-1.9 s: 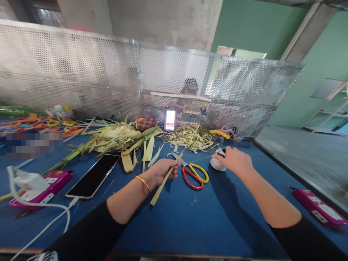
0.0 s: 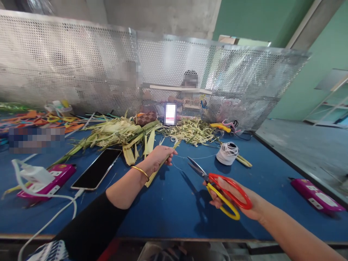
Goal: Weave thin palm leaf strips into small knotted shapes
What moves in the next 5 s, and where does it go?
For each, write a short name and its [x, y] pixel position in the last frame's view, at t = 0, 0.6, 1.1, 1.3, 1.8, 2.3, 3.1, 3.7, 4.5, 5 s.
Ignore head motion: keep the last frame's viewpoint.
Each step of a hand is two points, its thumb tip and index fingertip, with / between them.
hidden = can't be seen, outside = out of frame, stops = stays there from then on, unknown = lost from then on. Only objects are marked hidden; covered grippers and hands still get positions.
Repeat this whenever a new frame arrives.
bundle of pale green palm leaf strips: [162, 165] [163, 165] [176, 156] [182, 160] [183, 168] [180, 170] [178, 172] [180, 172] [180, 172] [187, 174]
scissors with red and yellow handles: [212, 183] [210, 171] [220, 180] [219, 173] stops
thin piece of white thread: [178, 164] [178, 167] [191, 156] [192, 160] [195, 168] [194, 166] [194, 158] [200, 154] [200, 156] [201, 166]
left hand: [175, 151]/[177, 154] [176, 151]/[178, 156] [185, 153]/[187, 160] [193, 155]/[194, 162] [199, 161]/[196, 166] [192, 154]/[192, 159] [188, 157]/[192, 159] [194, 161]/[194, 165] [195, 164]/[195, 170] [197, 175]/[197, 183]
right hand: [215, 179]/[206, 185] [202, 171]/[207, 176] [218, 180]/[213, 176] [198, 158]/[193, 151] [196, 155]/[197, 161] [197, 156]/[193, 156] [197, 155]/[199, 161] [207, 149]/[209, 154] [211, 145]/[212, 151] [207, 149]/[210, 154]

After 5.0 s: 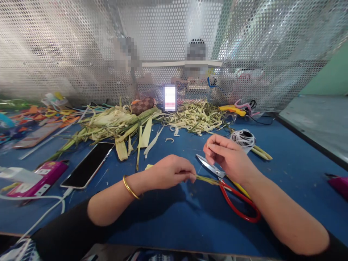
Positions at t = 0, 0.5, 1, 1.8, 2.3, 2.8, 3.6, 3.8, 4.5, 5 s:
bundle of pale green palm leaf strips: [182, 174] [166, 158] [177, 155] [183, 170] [171, 169] [172, 168] [177, 176] [178, 177] [173, 179] [175, 180]
thin piece of white thread: [200, 166] [186, 158] [190, 153] hidden hidden hidden hidden hidden [187, 160] [189, 161]
left hand: [194, 176]/[195, 186] [181, 154]/[182, 160] [187, 151]/[189, 156] [193, 172]/[196, 179] [181, 172]/[183, 179] [185, 154]/[188, 160] [186, 153]/[189, 154] [185, 155]/[188, 155] [186, 158]/[184, 155] [188, 159]/[192, 161]
right hand: [208, 145]/[212, 151] [189, 172]/[189, 178] [198, 149]/[201, 156] [201, 150]/[207, 159] [191, 169]/[192, 175] [194, 155]/[194, 164] [190, 157]/[189, 159] [185, 161]/[184, 163] [190, 161]/[194, 166] [187, 162]/[192, 167]

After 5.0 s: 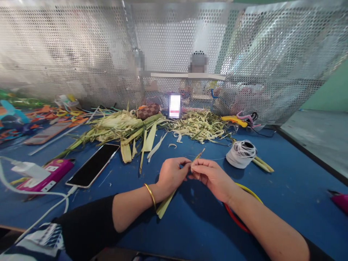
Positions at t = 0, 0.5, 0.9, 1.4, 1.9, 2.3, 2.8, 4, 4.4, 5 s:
bundle of pale green palm leaf strips: [177, 186] [175, 184] [175, 187] [181, 190] [178, 192] [178, 193] [176, 198] [174, 200] [175, 195] [173, 192]
left hand: [191, 165]/[195, 167] [187, 162]/[189, 168] [187, 166]/[189, 167] [191, 163]/[190, 166] [193, 168]/[190, 170] [193, 172]/[193, 175] [192, 176]/[196, 179] [196, 175]/[194, 177] [195, 169]/[193, 173] [194, 167]/[192, 170]
right hand: [191, 167]/[195, 173] [195, 173]/[196, 177] [195, 168]/[192, 173] [196, 169]/[195, 175] [197, 166]/[200, 171] [194, 165]/[196, 170] [193, 162]/[196, 167] [195, 159]/[194, 161] [194, 175]/[195, 175] [194, 171]/[193, 171]

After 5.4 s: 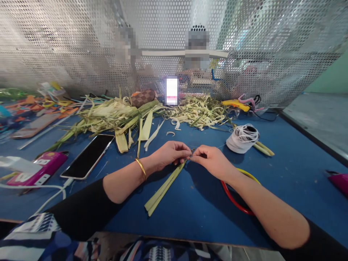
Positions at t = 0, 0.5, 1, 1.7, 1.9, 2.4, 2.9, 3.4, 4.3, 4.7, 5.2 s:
bundle of pale green palm leaf strips: [172, 179] [172, 178] [174, 177] [173, 172] [172, 173] [173, 174] [169, 167] [166, 171] [171, 179] stops
thin piece of white thread: hidden hidden [194, 159] hidden hidden hidden [190, 149] hidden hidden hidden hidden
left hand: [193, 154]/[190, 156] [192, 156]/[190, 155] [194, 157]/[192, 154] [186, 151]/[192, 152] [187, 151]/[191, 154] [190, 150]/[190, 154] [180, 152]/[179, 153] [183, 143]/[181, 147] [192, 150]/[185, 154] [191, 151]/[188, 158] [193, 158]/[191, 161]
right hand: [190, 156]/[194, 162] [193, 156]/[194, 161] [194, 154]/[195, 135] [192, 155]/[192, 149] [189, 149]/[192, 153] [190, 153]/[190, 157] [198, 150]/[199, 154] [190, 152]/[190, 159] [190, 157]/[193, 162] [189, 153]/[191, 158] [195, 147]/[190, 145]

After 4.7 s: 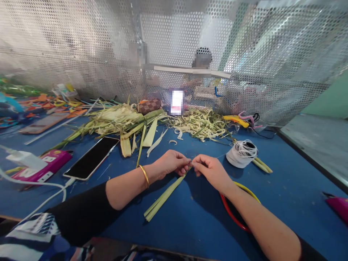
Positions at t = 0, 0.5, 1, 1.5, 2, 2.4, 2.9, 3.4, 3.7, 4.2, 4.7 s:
bundle of pale green palm leaf strips: [172, 188] [173, 189] [174, 191] [173, 185] [173, 186] [170, 183] [170, 183] [171, 184] [172, 186] [176, 184] [172, 173]
thin piece of white thread: hidden hidden hidden hidden hidden [190, 172] [190, 171] hidden hidden hidden [189, 156]
left hand: [193, 161]/[189, 168] [195, 168]/[192, 170] [196, 164]/[191, 166] [192, 164]/[189, 164] [192, 163]/[189, 162] [194, 166]/[191, 165] [190, 163]/[192, 163] [189, 160]/[190, 163] [191, 160]/[192, 162] [193, 160]/[191, 163] [179, 154]/[180, 158]
right hand: [191, 163]/[193, 168] [197, 158]/[193, 155] [192, 167]/[192, 171] [192, 167]/[193, 172] [193, 165]/[193, 169] [192, 169]/[185, 159] [192, 166]/[191, 157] [194, 164]/[191, 158] [193, 164]/[189, 162] [196, 162]/[194, 164] [198, 161]/[198, 166]

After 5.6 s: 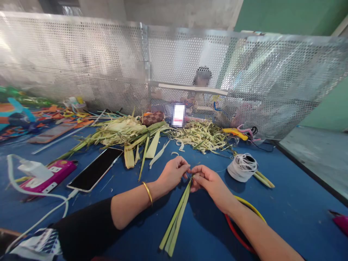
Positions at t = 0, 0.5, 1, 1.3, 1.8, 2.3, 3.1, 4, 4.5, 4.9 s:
bundle of pale green palm leaf strips: [181, 208] [184, 194] [179, 181] [176, 179] [177, 156] [171, 148] [171, 145] [175, 157] [178, 164] [180, 175]
scissors with red and yellow handles: [229, 209] [229, 209] [229, 209] [229, 209] [226, 202] [221, 174] [203, 158] [205, 163] [196, 182] [196, 182]
left hand: [189, 167]/[188, 170] [206, 182]/[201, 180] [202, 163]/[192, 172] [201, 163]/[190, 168] [199, 137]/[191, 143] [189, 132]/[184, 139] [183, 134]/[184, 139] unknown
right hand: [192, 175]/[191, 174] [200, 168]/[198, 171] [196, 171]/[193, 177] [196, 180]/[190, 180] [241, 216]/[225, 193] [221, 186]/[214, 173] [218, 154]/[195, 161] [201, 162]/[198, 170] [200, 166]/[200, 165] [193, 151]/[196, 159]

